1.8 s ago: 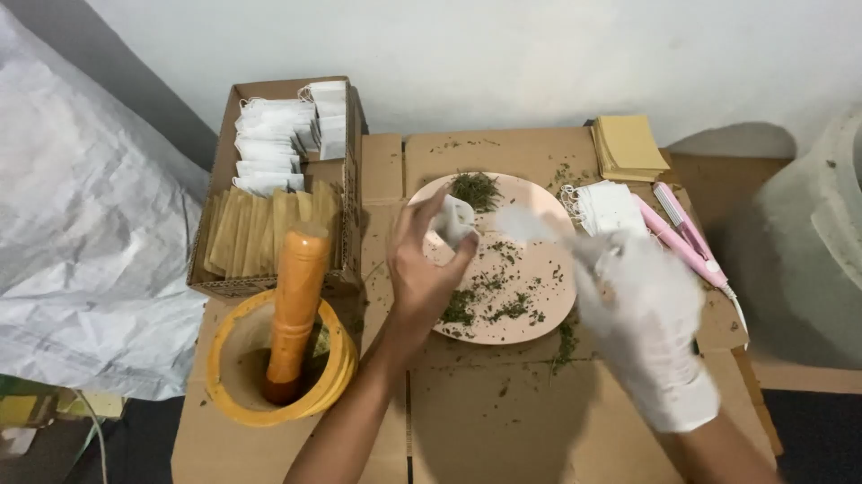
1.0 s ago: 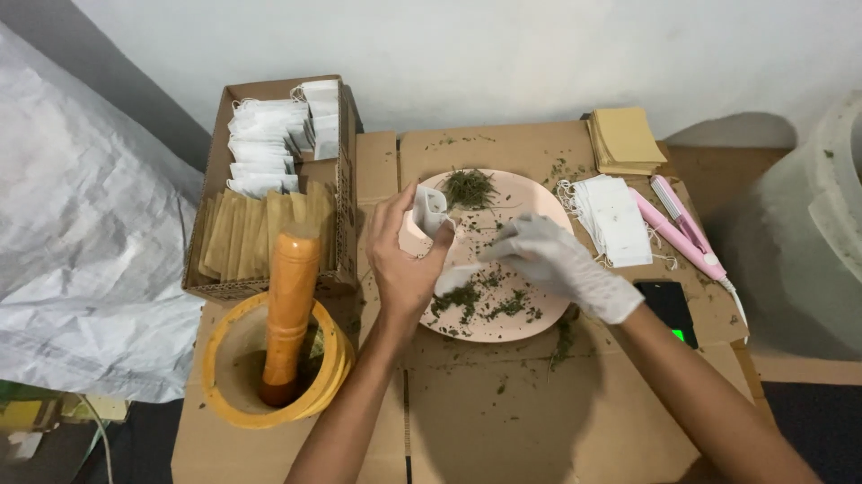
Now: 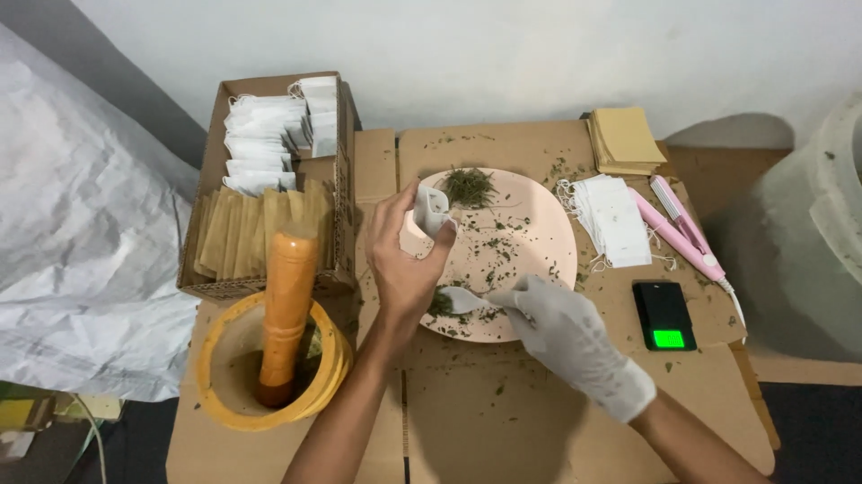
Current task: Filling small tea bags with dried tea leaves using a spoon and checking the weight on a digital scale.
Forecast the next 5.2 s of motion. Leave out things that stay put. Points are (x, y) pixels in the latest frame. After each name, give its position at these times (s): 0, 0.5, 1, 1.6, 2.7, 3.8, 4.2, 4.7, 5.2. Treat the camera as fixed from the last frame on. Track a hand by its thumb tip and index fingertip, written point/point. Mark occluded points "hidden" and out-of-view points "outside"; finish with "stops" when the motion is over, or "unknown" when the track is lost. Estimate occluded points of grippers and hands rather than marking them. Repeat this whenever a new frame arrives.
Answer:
white plastic spoon: (482, 302) (527, 241) (535, 212) (491, 269) (475, 234) (523, 280) (474, 295) (552, 202) (532, 201)
small white tea bag: (431, 211) (446, 218) (467, 237) (423, 210) (418, 207) (419, 207) (422, 208) (451, 220) (453, 224)
left hand: (454, 225)/(414, 182) (461, 234)/(433, 189) (495, 253)/(468, 201) (441, 226)/(402, 183) (441, 221)/(397, 180) (441, 222)/(399, 181) (440, 223)/(404, 181) (470, 233)/(441, 184) (474, 235)/(441, 186)
right hand: (504, 310)/(495, 304) (565, 252)/(551, 240) (596, 231)/(541, 205) (528, 308)/(519, 288) (493, 234)/(484, 220) (533, 291)/(535, 286) (493, 307)/(480, 297) (583, 213)/(571, 195) (581, 218)/(557, 197)

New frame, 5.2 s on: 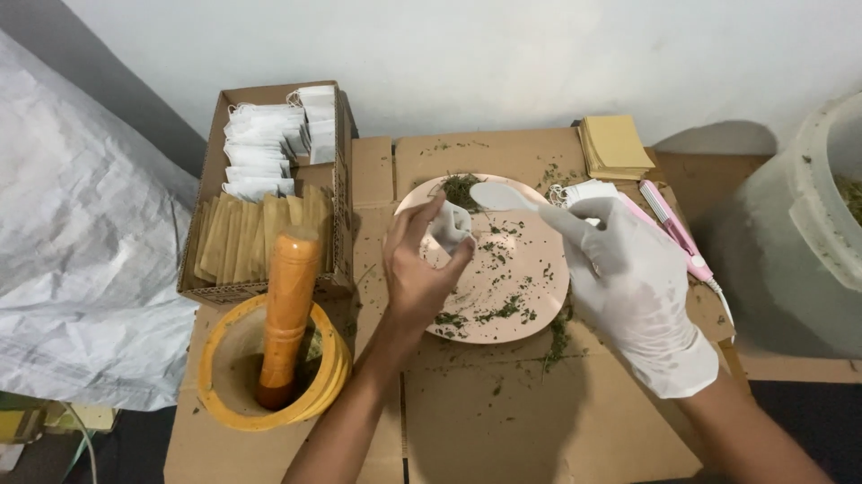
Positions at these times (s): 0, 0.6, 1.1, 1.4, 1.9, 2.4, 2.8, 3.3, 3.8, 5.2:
white plastic spoon: (528, 204) (469, 295) (474, 227) (476, 262) (523, 260) (468, 292) (460, 261) (498, 280) (471, 256) (526, 253)
small white tea bag: (451, 227) (420, 211) (420, 210) (420, 208) (420, 209) (420, 211) (420, 211) (422, 210) (422, 211) (434, 219)
left hand: (471, 238)/(440, 191) (437, 228)/(402, 184) (438, 224)/(401, 181) (439, 224)/(402, 182) (442, 225)/(404, 182) (438, 226)/(402, 184) (440, 225)/(403, 181) (441, 227)/(405, 185) (441, 226)/(405, 182) (450, 231)/(420, 192)
right hand: (575, 220)/(552, 200) (491, 306)/(474, 300) (491, 229)/(477, 227) (497, 247)/(488, 247) (569, 281)/(541, 265) (489, 298)/(479, 297) (485, 264)/(470, 260) (522, 288)/(516, 272) (489, 259)/(472, 253) (563, 253)/(552, 259)

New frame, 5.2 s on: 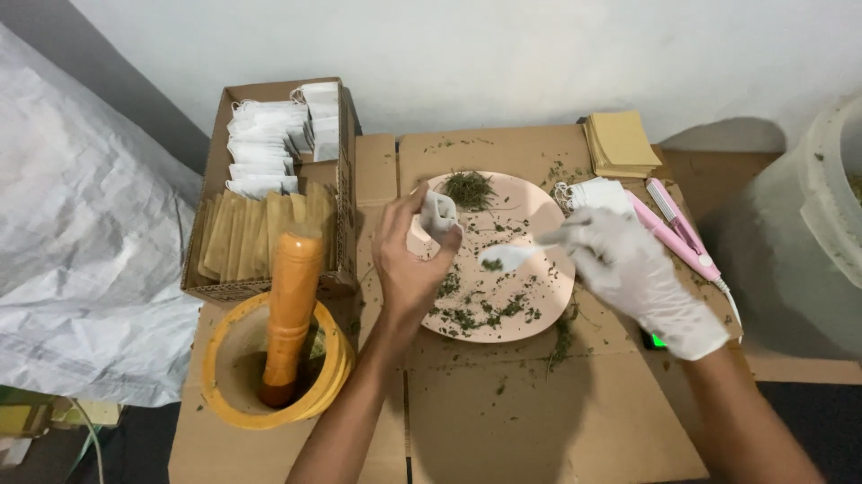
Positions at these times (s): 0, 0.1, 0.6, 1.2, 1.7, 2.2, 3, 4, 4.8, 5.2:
white plastic spoon: (531, 250) (539, 226) (510, 202) (549, 280) (566, 241) (524, 244) (482, 256) (496, 306) (522, 294) (475, 251)
small white tea bag: (438, 215) (446, 216) (456, 225) (449, 215) stops
left hand: (455, 227)/(424, 187) (463, 230)/(434, 183) (478, 238)/(450, 190) (465, 235)/(440, 187) (459, 234)/(433, 188) (457, 231)/(431, 185) (460, 229)/(432, 185) (456, 227)/(428, 183) (456, 230)/(430, 185) (460, 231)/(435, 184)
right hand: (569, 250)/(557, 255) (589, 215)/(555, 218) (585, 243)/(522, 205) (578, 278)/(571, 277) (594, 261)/(567, 245) (554, 254)/(536, 244) (499, 256)/(484, 252) (526, 310)/(503, 298) (544, 307)/(534, 301) (503, 239)/(491, 238)

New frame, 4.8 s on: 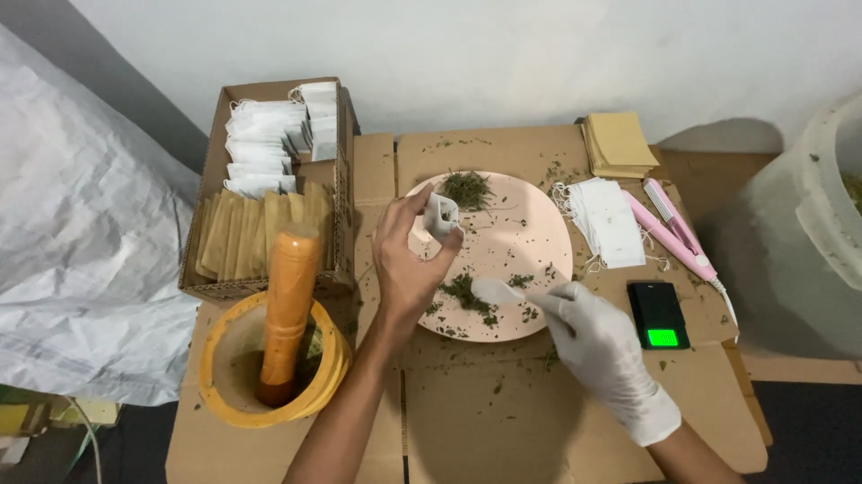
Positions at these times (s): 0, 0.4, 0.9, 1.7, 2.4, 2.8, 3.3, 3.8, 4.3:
white plastic spoon: (520, 297) (474, 255) (522, 284) (488, 282) (502, 293) (554, 208) (532, 202) (492, 287) (508, 289)
small white tea bag: (440, 216) (443, 216) (445, 219) (442, 217) (443, 218) (456, 225) (456, 227) (434, 214) (435, 214)
left hand: (455, 233)/(429, 189) (458, 234)/(434, 188) (462, 236)/(435, 191) (456, 234)/(431, 190) (461, 234)/(433, 190) (471, 244)/(446, 196) (473, 244)/(447, 196) (451, 230)/(422, 188) (455, 228)/(420, 187)
right hand: (542, 310)/(532, 304) (502, 242)/(490, 241) (555, 290)/(544, 290) (510, 294)/(496, 279) (532, 299)/(513, 290) (586, 216)/(571, 207) (567, 221)/(551, 206) (518, 298)/(506, 288) (537, 305)/(525, 295)

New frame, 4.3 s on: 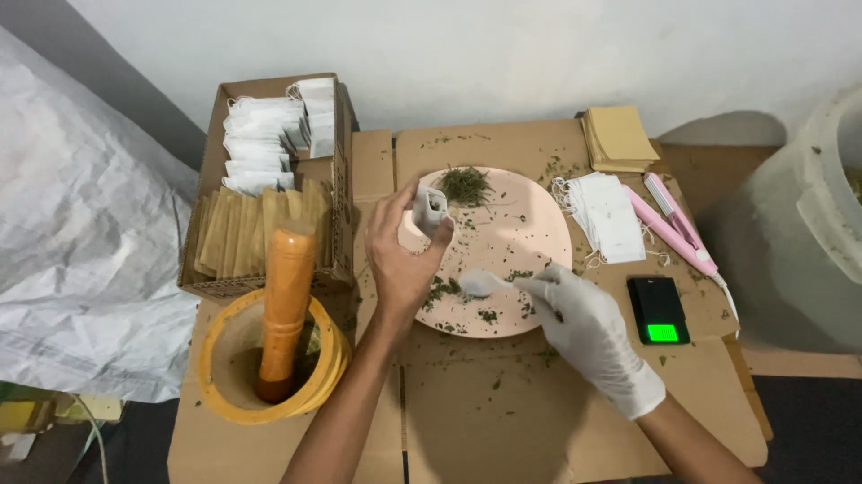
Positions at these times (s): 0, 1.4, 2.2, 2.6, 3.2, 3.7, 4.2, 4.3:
white plastic spoon: (505, 284) (516, 277) (476, 283) (542, 203) (537, 203) (566, 269) (533, 297) (524, 298)
small white tea bag: (430, 210) (427, 209) (428, 210) (445, 219) (441, 218) (433, 214) stops
left hand: (450, 223)/(414, 182) (446, 223)/(413, 181) (447, 222)/(413, 180) (463, 232)/(433, 188) (458, 229)/(430, 186) (452, 228)/(423, 185) stops
right hand: (533, 300)/(521, 290) (546, 284)/(530, 282) (498, 300)/(486, 288) (578, 221)/(558, 207) (568, 230)/(551, 212) (602, 295)/(585, 281) (566, 310)/(545, 291) (556, 319)/(535, 296)

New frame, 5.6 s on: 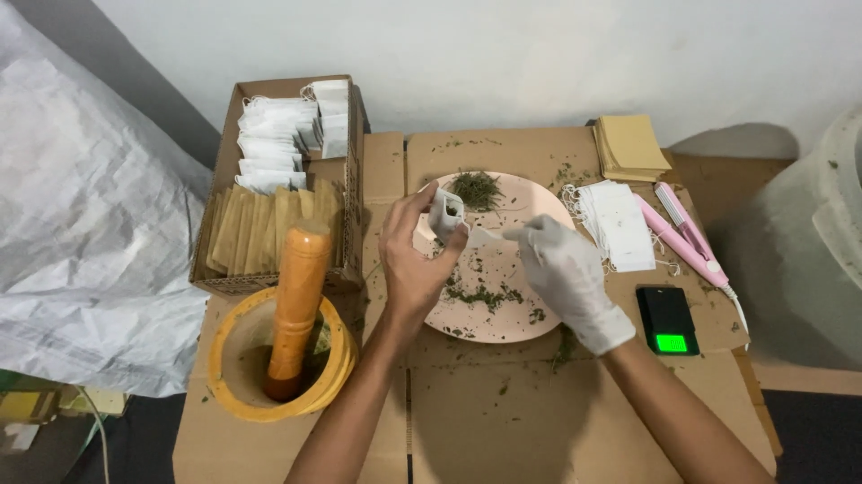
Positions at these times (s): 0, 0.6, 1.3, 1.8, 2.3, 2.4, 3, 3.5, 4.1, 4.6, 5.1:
white plastic spoon: (502, 238) (472, 236) (535, 279) (484, 305) (547, 243) (564, 222) (542, 221) (519, 286) (532, 294) (534, 296) (540, 298)
small white tea bag: (446, 215) (445, 215) (446, 215) (445, 216) (453, 219) (458, 223) (466, 226) (480, 254) (509, 253) (505, 265) (522, 247)
left hand: (462, 230)/(434, 185) (461, 229)/(434, 186) (463, 231)/(436, 188) (463, 224)/(433, 185) (471, 230)/(439, 184) (475, 232)/(444, 186) (478, 242)/(457, 195) (478, 233)/(501, 216) (502, 242)/(517, 242) (513, 251)/(513, 252) (519, 273)/(515, 273)
right hand: (519, 244)/(515, 240) (484, 245)/(472, 238) (565, 285)/(552, 284) (508, 318)/(496, 302) (584, 255)/(566, 240) (603, 235)/(580, 221) (566, 246)/(554, 236) (517, 267)/(503, 247) (535, 258)/(529, 250) (520, 267)/(522, 253) (543, 255)/(548, 266)

